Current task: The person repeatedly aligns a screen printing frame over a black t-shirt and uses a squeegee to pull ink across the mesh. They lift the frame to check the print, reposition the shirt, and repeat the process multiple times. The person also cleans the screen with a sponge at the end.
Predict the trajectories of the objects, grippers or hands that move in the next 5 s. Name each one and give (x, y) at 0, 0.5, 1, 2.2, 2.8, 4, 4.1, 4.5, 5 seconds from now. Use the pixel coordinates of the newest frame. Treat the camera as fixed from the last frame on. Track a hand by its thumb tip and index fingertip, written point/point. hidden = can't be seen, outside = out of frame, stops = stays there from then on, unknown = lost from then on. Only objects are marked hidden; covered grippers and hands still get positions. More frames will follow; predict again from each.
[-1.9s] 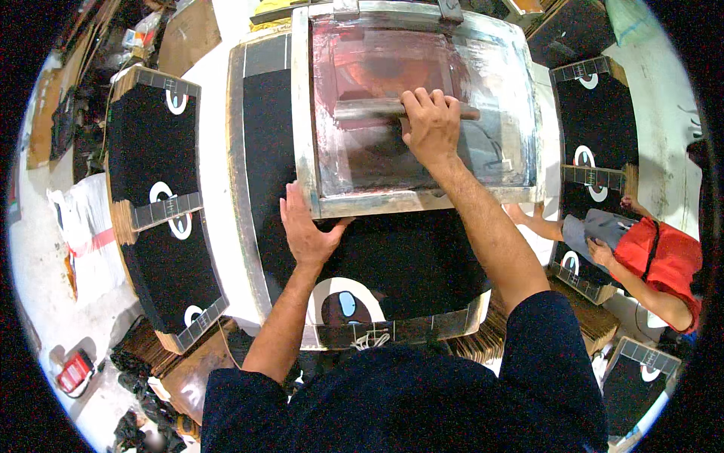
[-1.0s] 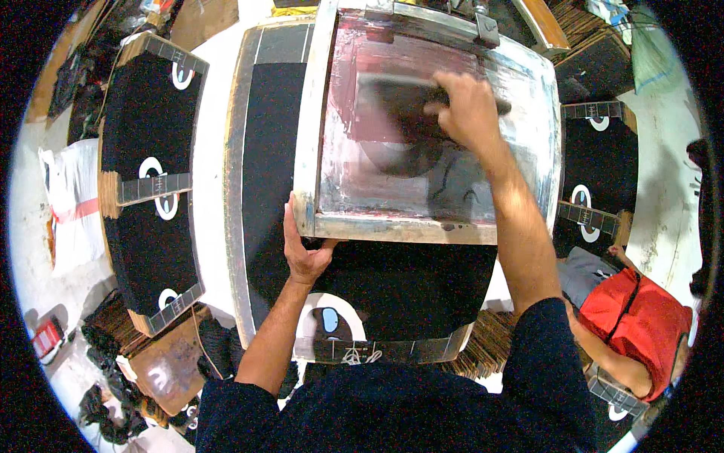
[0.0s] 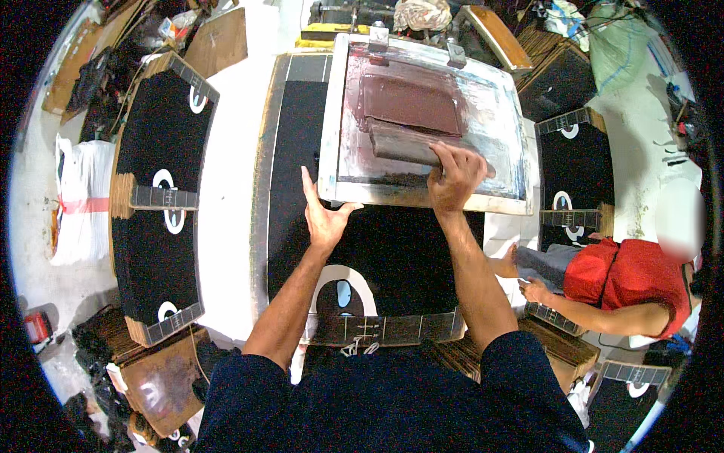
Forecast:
squeegee: (430, 151) outside outside outside outside outside outside hidden hidden
screen printing frame: (425, 125) (499, 38) (473, 13) (452, 6) (482, 11) (489, 17) (489, 14) (507, 19) (495, 23)
board with black printed shirt: hidden hidden hidden (244, 210) (302, 211) (379, 203) (390, 207) (372, 215) (372, 209)
left hand: (362, 200)/(300, 164) (272, 129)/(212, 102) (284, 320)/(288, 320) (214, 234)/(211, 241) (421, 335)/(428, 313) (247, 289)/(257, 301) (260, 282)/(269, 294) (270, 306)/(249, 298) (274, 293)/(249, 286)
right hand: (440, 164)/(434, 144) (519, 0)/outside outside outside outside outside outside outside outside

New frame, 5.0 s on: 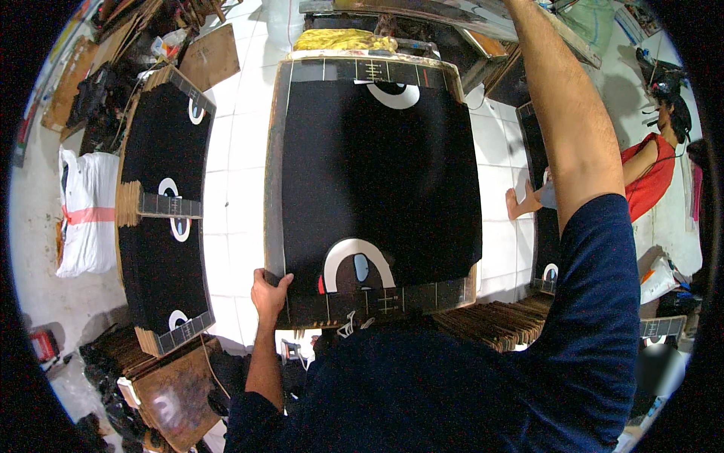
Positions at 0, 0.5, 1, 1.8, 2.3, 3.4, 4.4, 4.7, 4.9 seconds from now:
squeegee: hidden hidden outside (407, 68) (390, 81) (407, 79) (406, 82) (407, 94) (394, 68)
screen printing frame: (464, 14) outside (460, 44) (414, 109) (414, 115) (412, 126) (405, 107) (402, 105) (398, 104)
left hand: (290, 277)/(265, 273) (291, 268)/(265, 268) (321, 184)/(279, 170) (361, 195)/(325, 161) (357, 199)/(322, 164) (348, 200)/(313, 168) (363, 199)/(326, 164) stops
right hand: outside outside (469, 15)/outside (404, 76)/(405, 63) (383, 89)/(385, 75) (398, 80)/(405, 69) (408, 88)/(405, 71) (410, 95)/(408, 81) (409, 73)/(407, 59)

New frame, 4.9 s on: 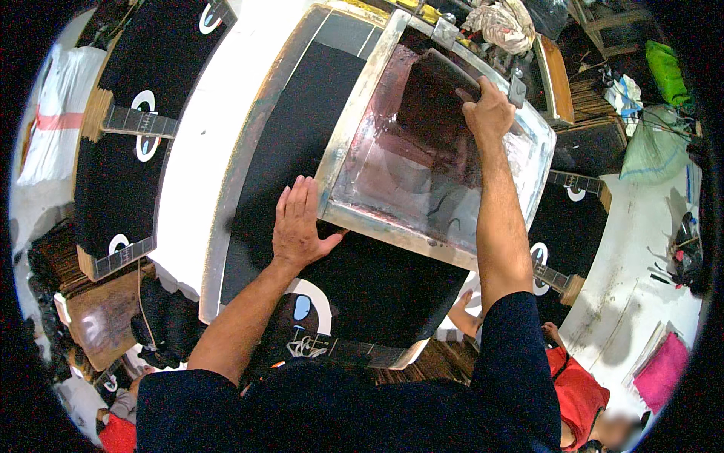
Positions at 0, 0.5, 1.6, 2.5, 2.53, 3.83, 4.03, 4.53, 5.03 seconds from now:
squeegee: (455, 86) (437, 160) (464, 85) (479, 214) (500, 208) hidden hidden hidden hidden
screen printing frame: (436, 142) (446, 146) (435, 147) (465, 186) (473, 182) (566, 51) (561, 57) (563, 54) (582, 62)
board with black printed shirt and blue tape: hidden hidden hidden hidden hidden (242, 252) (261, 203) (236, 171) (251, 210)
left hand: (338, 233)/(312, 179) (340, 228)/(315, 177) (336, 224)/(308, 170) (346, 226)/(305, 153) (352, 220)/(308, 139) (222, 283)/(218, 279) (220, 287)/(214, 283) (193, 244)/(190, 238) (309, 397)/(313, 388)
right hand: (470, 103)/(478, 85) (440, 175)/(449, 157) (462, 99)/(474, 79) (486, 244)/(498, 229) (506, 236)/(521, 222) unknown

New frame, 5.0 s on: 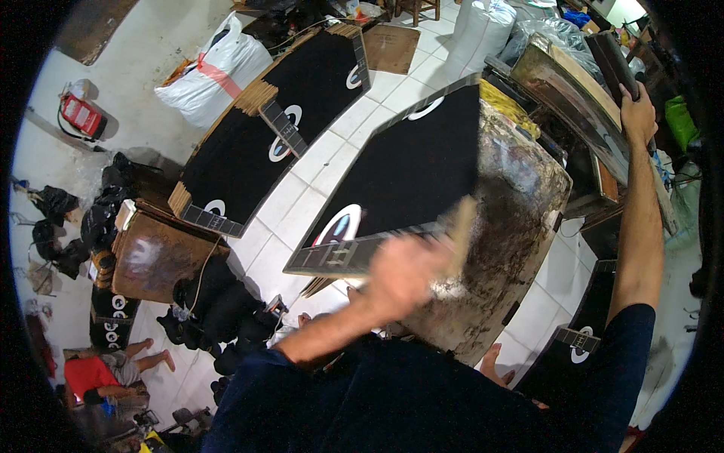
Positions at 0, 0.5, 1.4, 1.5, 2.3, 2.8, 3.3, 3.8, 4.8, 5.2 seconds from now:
squeegee: (618, 72) (616, 73) hidden hidden hidden (552, 181) (535, 161) (518, 187) (515, 193) (527, 177)
screen printing frame: (588, 113) (592, 122) (607, 142) (603, 143) (602, 116) (556, 175) (522, 190) stops
board with black printed shirt and blue tape: (396, 187) (417, 203) (445, 238) (447, 238) (455, 229) (459, 225) stops
left hand: (432, 271)/(446, 246) (307, 225)/(293, 224) (333, 247)/(316, 239) (332, 249)/(313, 238) (346, 242)/(326, 222) (453, 139)/(468, 153) (444, 224)/(437, 180) (443, 226)/(435, 182) (449, 223)/(434, 177) (450, 224)/(432, 178)
right hand: (624, 86)/(636, 83) (621, 84)/(632, 79) (627, 88)/(636, 82) (628, 84)/(639, 77) (630, 83)/(638, 81) (560, 190)/(564, 178) (532, 167)/(536, 154) (517, 193)/(525, 177) (515, 200)/(519, 189) (524, 181)/(531, 170)

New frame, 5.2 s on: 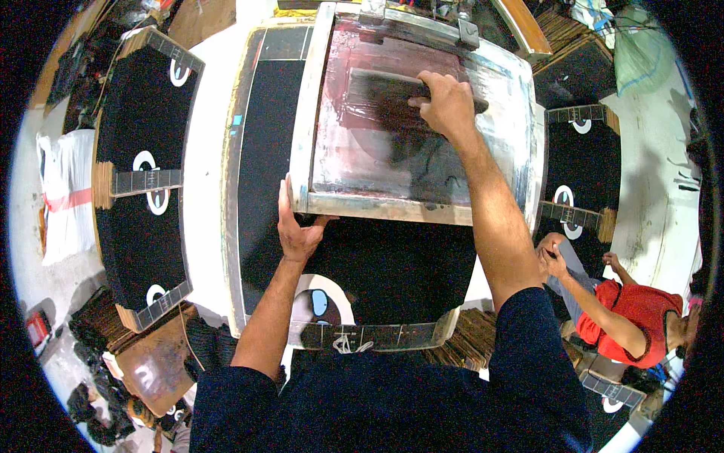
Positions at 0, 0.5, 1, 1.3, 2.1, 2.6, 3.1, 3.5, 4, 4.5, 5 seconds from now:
squeegee: (419, 93) (421, 51) (410, 133) (422, 162) hidden hidden hidden hidden hidden hidden hidden
screen printing frame: (419, 116) (417, 118) (416, 123) (425, 130) (577, 53) (511, 5) outside outside outside outside outside
board with black printed shirt: hidden hidden hidden hidden hidden hidden (254, 265) (209, 233) (232, 340) (282, 216) (294, 190)
left hand: (339, 216)/(282, 181) (329, 217)/(279, 187) (330, 214)/(282, 183) (334, 210)/(281, 171) (229, 266)/(233, 272) (261, 309)/(264, 305) (250, 311)/(245, 304) (184, 250)/(180, 250) (335, 402)/(330, 391) (367, 310)/(361, 292) (185, 281)/(199, 292)
right hand: (416, 102)/(420, 81) (408, 64)/(415, 42) (421, 141)/(415, 124) (432, 174)/(427, 149) unknown

